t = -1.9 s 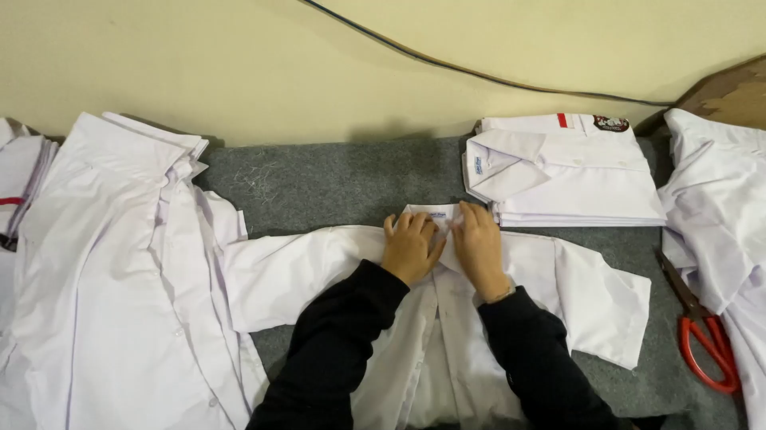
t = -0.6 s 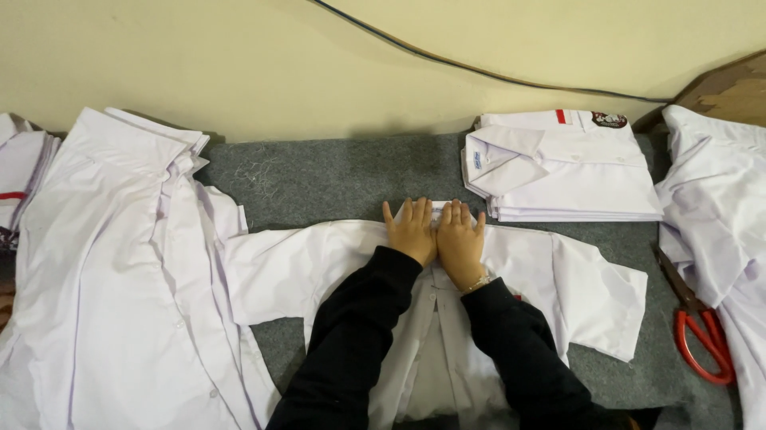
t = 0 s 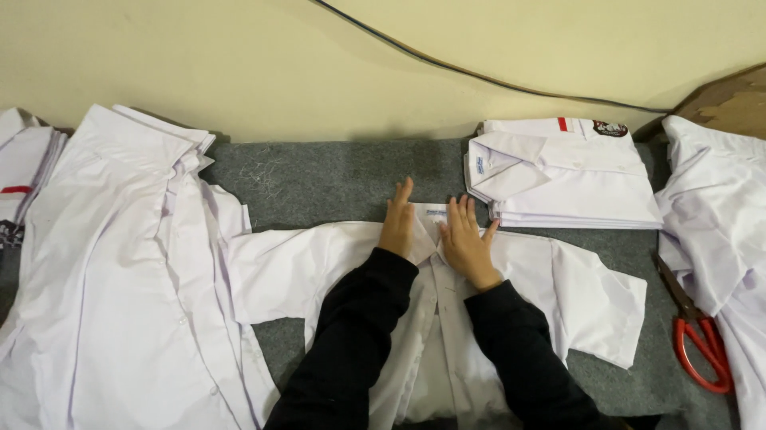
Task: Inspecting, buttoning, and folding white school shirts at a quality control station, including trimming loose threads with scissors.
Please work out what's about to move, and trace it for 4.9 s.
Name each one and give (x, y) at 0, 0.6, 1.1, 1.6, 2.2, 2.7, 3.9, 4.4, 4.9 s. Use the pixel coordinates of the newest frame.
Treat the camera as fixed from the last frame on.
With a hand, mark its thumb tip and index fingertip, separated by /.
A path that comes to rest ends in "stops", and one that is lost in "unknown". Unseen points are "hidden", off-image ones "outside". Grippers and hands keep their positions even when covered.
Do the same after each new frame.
white school shirt with badge: (436, 320) (436, 317) (437, 317) (436, 316) (436, 316) (436, 317) (437, 339) (434, 326) (434, 326)
left hand: (409, 208)/(412, 182) (430, 231)/(418, 215) (421, 224)/(418, 207) (431, 246)/(421, 206) (431, 243)/(425, 207) (422, 232)/(422, 207) (332, 275)/(336, 255) (249, 330)/(233, 317) (259, 304)/(256, 296)
right hand: (443, 223)/(453, 197) (435, 232)/(450, 210) (435, 233)/(444, 211) (432, 237)/(437, 212) (435, 240)/(435, 212) (439, 227)/(448, 210) (503, 252)/(508, 230) outside/(403, 427) outside

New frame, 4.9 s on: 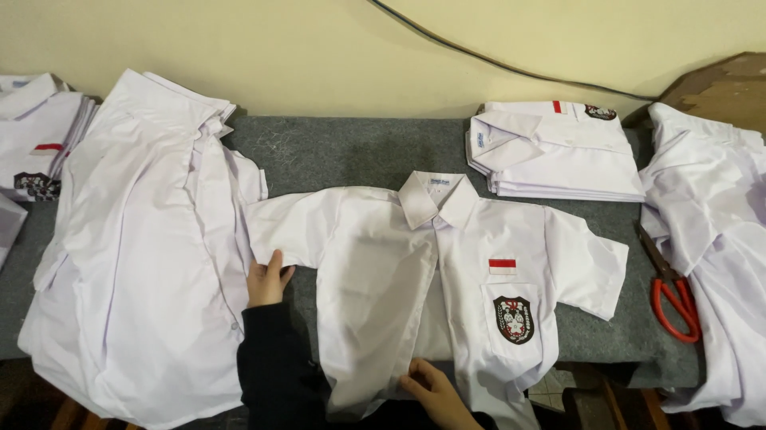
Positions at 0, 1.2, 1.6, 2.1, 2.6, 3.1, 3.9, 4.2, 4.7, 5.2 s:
white school shirt with badge: (436, 282) (438, 285) (439, 285) (438, 287) (436, 274) (435, 271) stops
left hand: (277, 250)/(272, 247) (267, 257)/(244, 246) (264, 264)/(242, 247) (369, 199)/(367, 188) (396, 189)/(395, 186) (397, 184)/(391, 184) (397, 185)/(394, 183) stops
right hand: (402, 378)/(407, 382) (435, 398)/(442, 382) (437, 414)/(444, 408) (442, 208)/(451, 203) (411, 174)/(422, 183) (414, 172)/(423, 176) (411, 162)/(421, 172) stops

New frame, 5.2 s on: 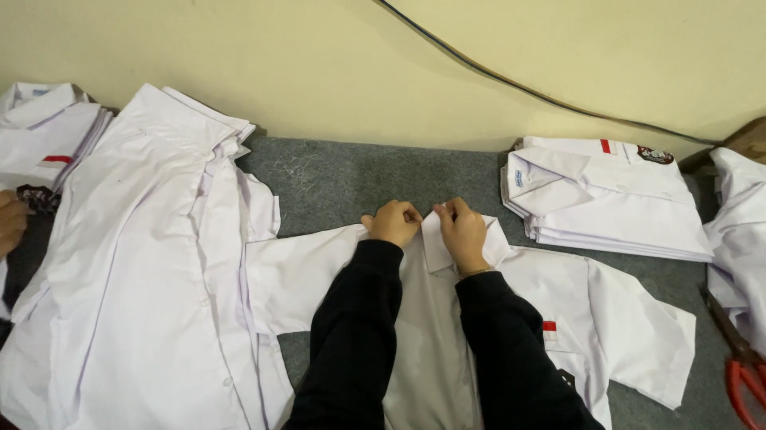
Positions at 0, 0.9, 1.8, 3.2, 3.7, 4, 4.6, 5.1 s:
white school shirt with badge: (455, 325) (456, 325) (460, 322) (460, 340) (458, 344) (468, 300) (466, 326) (461, 328)
left hand: (418, 224)/(419, 221) (415, 221)/(416, 222) (455, 250)/(443, 216) (482, 246)/(446, 210) (377, 246)/(368, 242) (370, 178)/(360, 175) (359, 393)/(345, 401) outside
right hand: (436, 206)/(447, 213) (430, 215)/(436, 211) (469, 263)/(489, 231) (643, 307)/(674, 302) (556, 276)/(564, 265) (619, 219)/(634, 215) (655, 415)/(651, 414) outside

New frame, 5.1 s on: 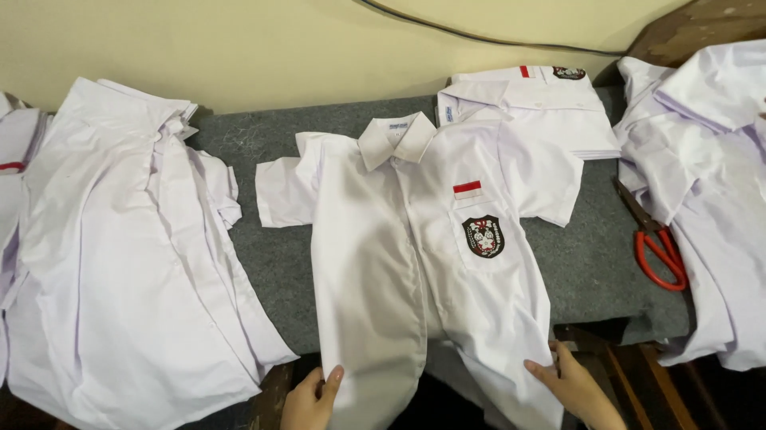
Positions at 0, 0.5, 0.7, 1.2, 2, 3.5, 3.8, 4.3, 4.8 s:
white school shirt with badge: (416, 248) (419, 252) (418, 250) (416, 255) (411, 242) (407, 236) stops
left hand: (339, 365)/(336, 390) (355, 391)/(324, 369) (343, 376)/(317, 360) (353, 397)/(347, 386) (487, 240)/(484, 230) (476, 216)/(477, 219) (490, 235)/(486, 224) (494, 228)/(481, 225) (494, 224)/(482, 221)
right hand: (527, 357)/(545, 348) (528, 374)/(549, 351) (543, 354)/(541, 348) (543, 377)/(545, 379) (509, 285)/(509, 274) (497, 281)/(502, 268) (497, 281)/(501, 268) (581, 262)/(587, 254) (645, 258)/(676, 254)

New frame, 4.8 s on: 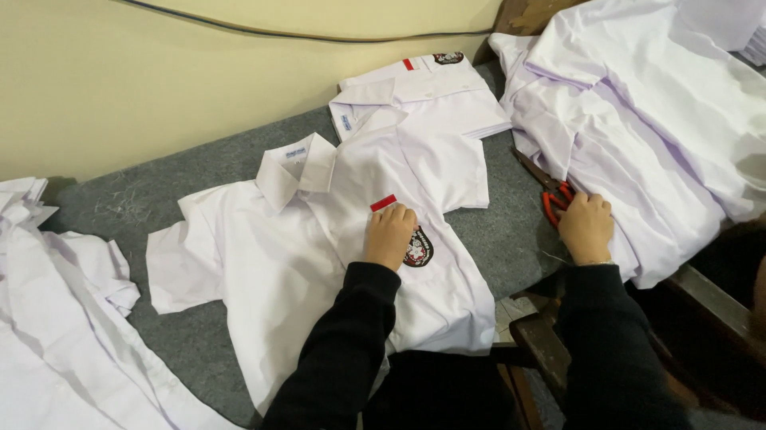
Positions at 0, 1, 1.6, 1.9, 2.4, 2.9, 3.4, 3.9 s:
red-handled scissors: (552, 190) (554, 197) (554, 199) (520, 243) (482, 257) (472, 252) (468, 248) (467, 248)
right hand: (558, 215)/(581, 205) (555, 214)/(575, 215) (544, 209)/(561, 213) (506, 267)/(525, 246) (486, 287)/(501, 258) (477, 279)/(493, 250) (467, 272)/(488, 248) (469, 272)/(485, 248)

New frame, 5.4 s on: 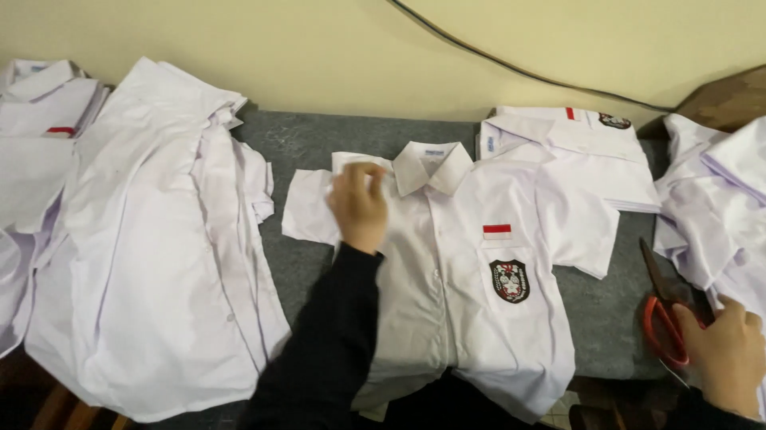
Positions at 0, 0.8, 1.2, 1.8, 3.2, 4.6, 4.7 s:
left hand: (377, 172)/(379, 173) (269, 148)/(252, 115) (321, 316)/(313, 312) (344, 375)/(344, 381) (265, 201)/(267, 175) (343, 173)/(337, 167) (343, 170)/(339, 171)
right hand: (678, 306)/(727, 299) (581, 303)/(594, 282) (565, 342)/(574, 344) (559, 392)/(571, 391) (637, 210)/(677, 197) (547, 187)/(556, 182) (550, 175)/(559, 176)

